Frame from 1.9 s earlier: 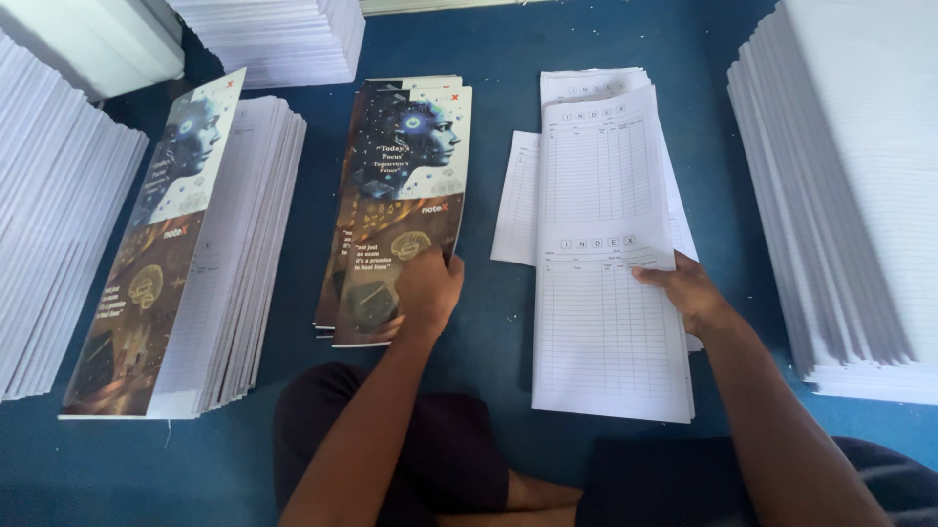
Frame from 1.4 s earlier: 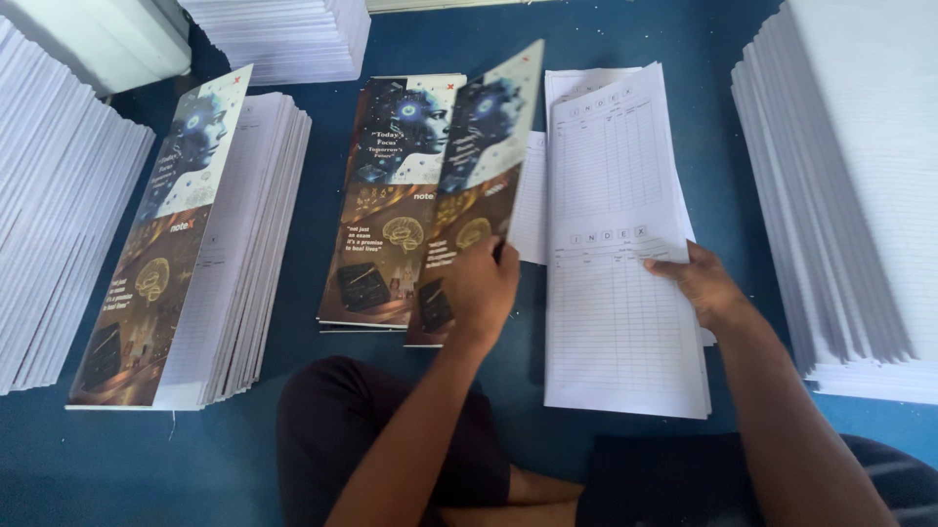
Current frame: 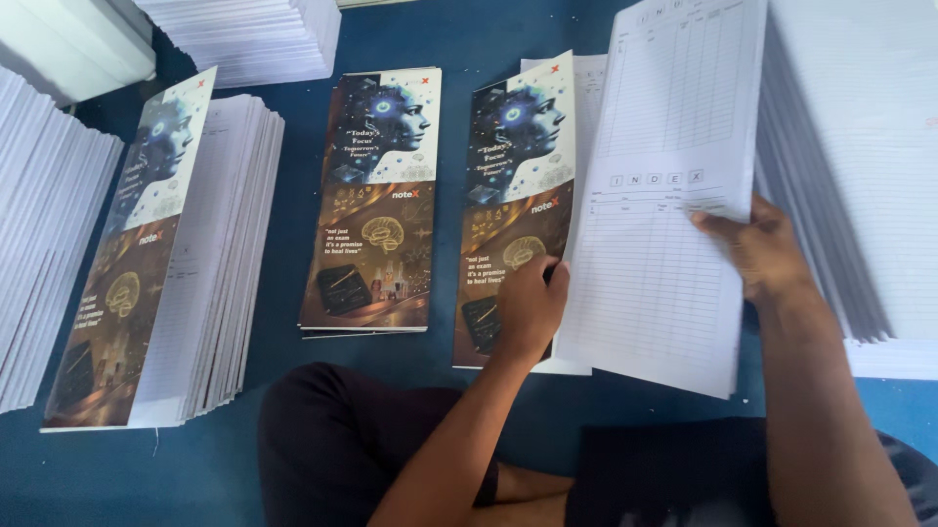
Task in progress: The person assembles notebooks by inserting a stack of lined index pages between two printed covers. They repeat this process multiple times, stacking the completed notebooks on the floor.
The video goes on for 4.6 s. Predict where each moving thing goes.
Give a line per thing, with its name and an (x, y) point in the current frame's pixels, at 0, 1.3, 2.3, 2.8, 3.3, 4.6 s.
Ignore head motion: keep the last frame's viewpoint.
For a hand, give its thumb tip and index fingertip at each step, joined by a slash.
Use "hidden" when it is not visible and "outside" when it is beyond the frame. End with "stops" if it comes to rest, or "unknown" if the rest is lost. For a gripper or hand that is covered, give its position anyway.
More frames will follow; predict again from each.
printed noteX notebook cover: (516, 212) (589, 230) (593, 202) (594, 195) (594, 193) (589, 202)
page bundle with index front: (663, 190) (665, 219) hidden hidden hidden hidden
left hand: (565, 264)/(560, 265) (541, 254)/(526, 243) (513, 215)/(517, 191) (513, 214)/(517, 189) (513, 213)/(518, 191) (537, 238)/(520, 197)
right hand: (696, 218)/(707, 198) (639, 241)/(634, 226) (644, 232)/(637, 222) (646, 233)/(640, 221) (647, 236)/(642, 221) (638, 249)/(633, 233)

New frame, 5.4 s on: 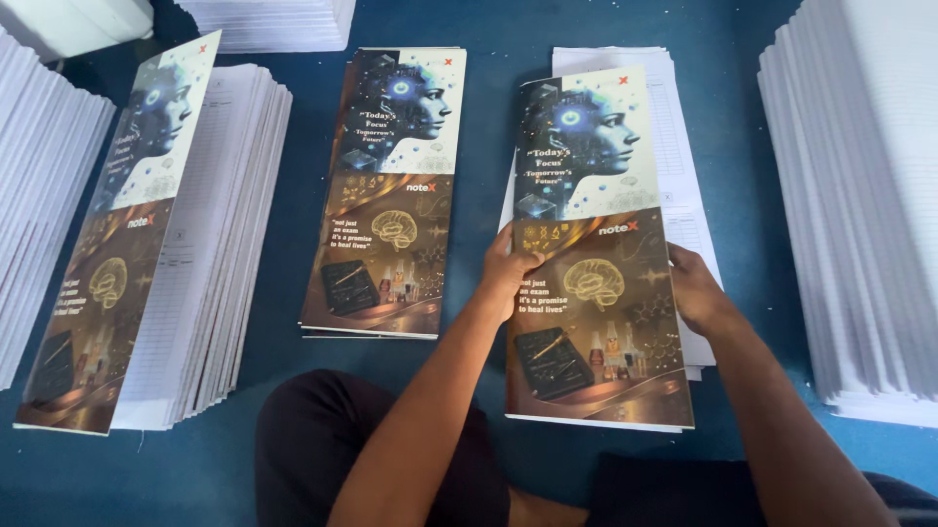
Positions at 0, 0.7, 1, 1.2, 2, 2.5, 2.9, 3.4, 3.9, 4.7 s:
printed noteX notebook cover: (591, 231) (588, 238) (585, 237) (585, 240) (510, 187) (340, 157) (214, 171) (172, 208) (204, 218) (222, 213)
left hand: (541, 258)/(530, 221) (543, 255)/(541, 250) (550, 288)/(534, 248) (550, 288)/(528, 239) (473, 229)/(443, 170) (338, 201)/(315, 136) (222, 217)/(206, 153) (160, 259)/(145, 203) (175, 274)/(156, 224) (203, 263)/(183, 224)
right hand: (638, 265)/(635, 245) (629, 269)/(640, 254) (627, 267)/(638, 250) (619, 271)/(632, 251) (579, 223)/(580, 194) (455, 182)/(452, 149) (339, 197)/(340, 156) (269, 239)/(262, 198) (292, 255)/(281, 228) (313, 249)/(301, 223)

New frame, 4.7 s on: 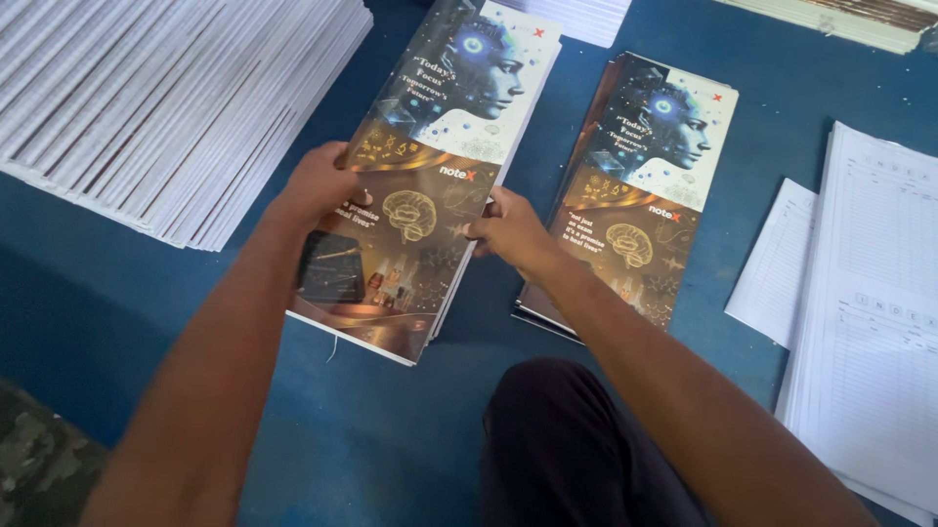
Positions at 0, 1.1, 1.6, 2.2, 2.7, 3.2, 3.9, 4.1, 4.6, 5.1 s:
printed noteX notebook cover: (425, 164) (422, 172) (411, 168) (397, 145) stops
folded index sheet: (884, 310) (884, 310) (884, 310) (884, 310) (884, 310) (808, 295) (792, 288) (801, 291) (819, 289) (808, 286)
left hand: (364, 199)/(358, 158) (364, 211)/(357, 149) (361, 211)/(363, 165) (520, 186)/(543, 145) (618, 278)/(625, 239) (672, 359)/(693, 333) (642, 414)/(672, 406) (647, 414)/(671, 408) (660, 394)/(677, 375) (740, 394)/(787, 363)
right hand: (466, 225)/(462, 197) (460, 240)/(499, 201) (571, 240)/(613, 189) (637, 272)/(677, 232) (734, 342)/(769, 303) (829, 423)/(871, 418) (822, 421)/(821, 426) (827, 410)/(828, 421) (799, 391)/(808, 400) (768, 388)/(781, 402)

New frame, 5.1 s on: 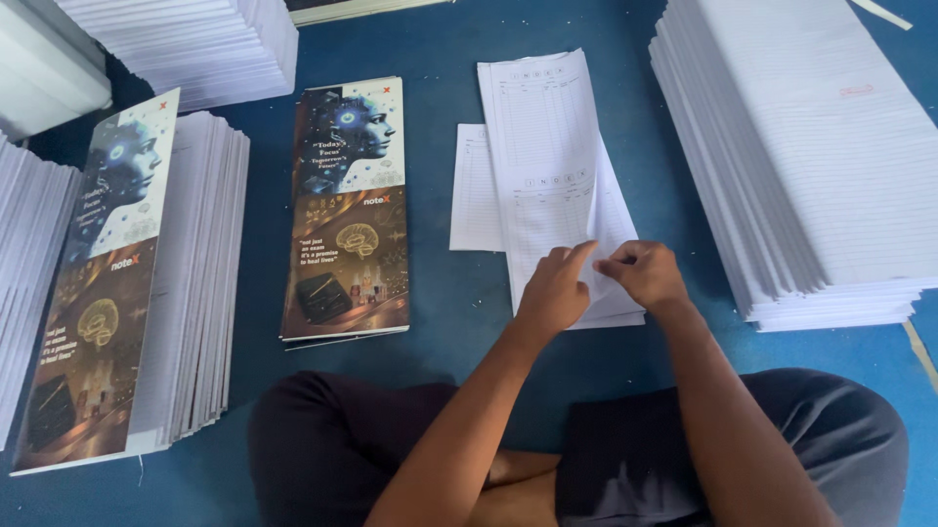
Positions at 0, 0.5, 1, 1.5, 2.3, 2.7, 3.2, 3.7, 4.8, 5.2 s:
folded index sheet: (550, 183) (545, 184) (551, 188) (515, 185) (525, 195) stops
left hand: (577, 284)/(591, 242) (586, 256)/(573, 246) (508, 243)/(508, 227) (418, 268)/(417, 250) (433, 291)/(432, 274) (435, 295)/(433, 280) (431, 281)/(421, 263) (490, 263)/(492, 246) (754, 242)/(735, 226) (748, 229)/(740, 216)
right hand: (598, 267)/(614, 272) (591, 264)/(608, 282) (611, 260)/(622, 261) (638, 249)/(639, 258) (651, 270)/(662, 273) (652, 278)/(663, 277) (646, 261)/(672, 247) (711, 171)/(742, 151) (881, 166)/(844, 181) (884, 170)/(841, 181)

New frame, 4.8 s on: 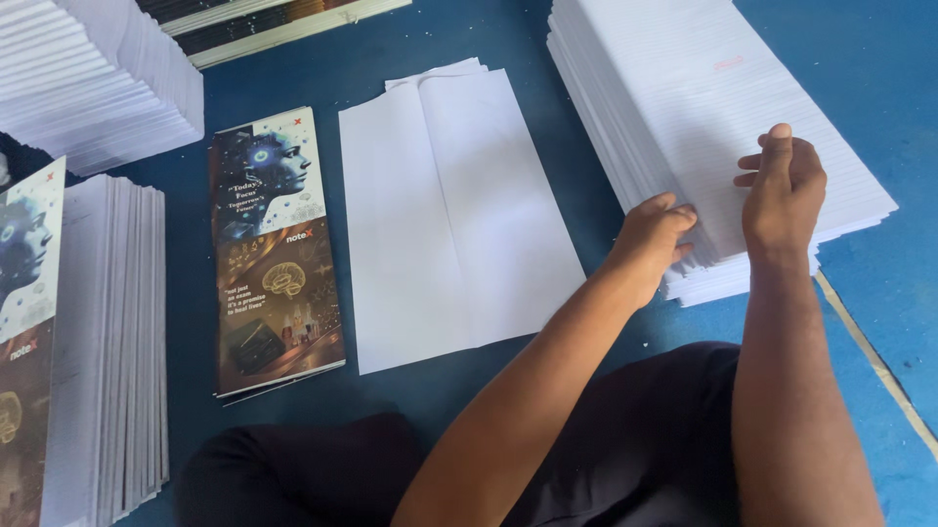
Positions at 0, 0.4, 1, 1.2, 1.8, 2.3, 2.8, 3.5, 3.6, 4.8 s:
folded bundle of lined pages: (703, 100) (703, 98) (704, 96) (704, 97) (671, 101) (650, 111) (645, 118) (600, 152) (601, 150) (570, 160)
left hand: (689, 213)/(672, 199) (680, 201)/(674, 189) (692, 197)/(697, 203) (708, 198)/(693, 209) (622, 205)/(617, 217) (589, 172)/(594, 192) (597, 207)/(591, 189) (539, 237)/(533, 214) (543, 240)/(536, 218) (407, 296)/(365, 276)
right hand: (786, 123)/(760, 141) (790, 127)/(758, 141) (783, 129)/(752, 146) (769, 136)/(748, 148) (735, 181)/(775, 161) (701, 188)/(739, 183) (695, 194)/(733, 190) (631, 177)/(648, 175) (632, 183)/(647, 166) (611, 193)/(615, 163)

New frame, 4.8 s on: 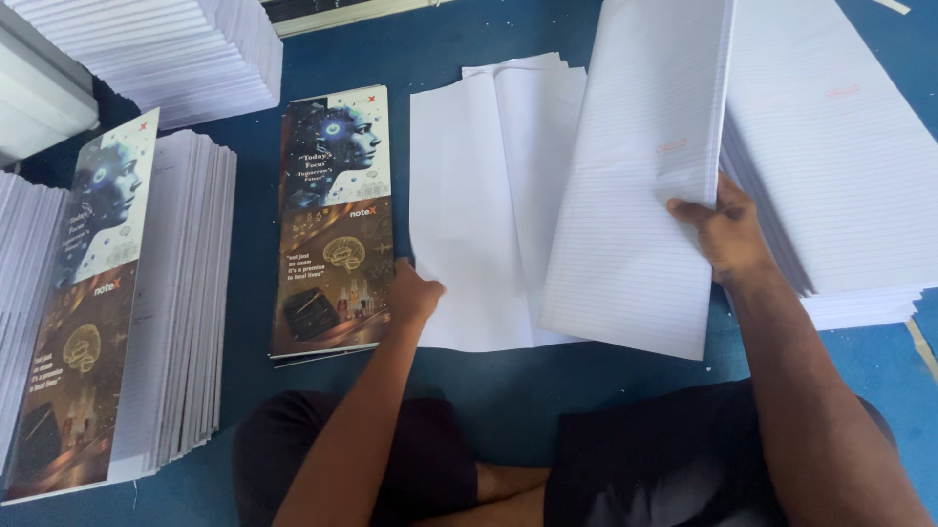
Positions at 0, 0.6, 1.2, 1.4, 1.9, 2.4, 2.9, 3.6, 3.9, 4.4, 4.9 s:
folded index sheet: (506, 209) (472, 203) (503, 192) (525, 197) (562, 206) (564, 193) (563, 188) (564, 190) (562, 196) (554, 202) (549, 205)
folded bundle of lined pages: (642, 168) (587, 174) (573, 191) (587, 196) hidden hidden hidden hidden hidden hidden hidden
left hand: (443, 284)/(404, 258) (447, 249)/(437, 223) (508, 245)/(508, 220) (510, 229)/(535, 254) (490, 230)/(505, 235) (494, 202)/(510, 210) (484, 193)/(500, 198) (490, 188)/(506, 193) (494, 190)/(507, 194) (485, 185)/(491, 195) (469, 184)/(485, 186)
right hand: (672, 207)/(679, 176) (622, 206)/(627, 182) (603, 217)/(605, 195) (603, 223)/(605, 200) (608, 217)/(606, 198) (607, 204)/(604, 180) (607, 201)/(605, 176) (605, 200)/(607, 178) (605, 196)/(597, 182) (600, 206)/(594, 187) (594, 210)/(589, 194)

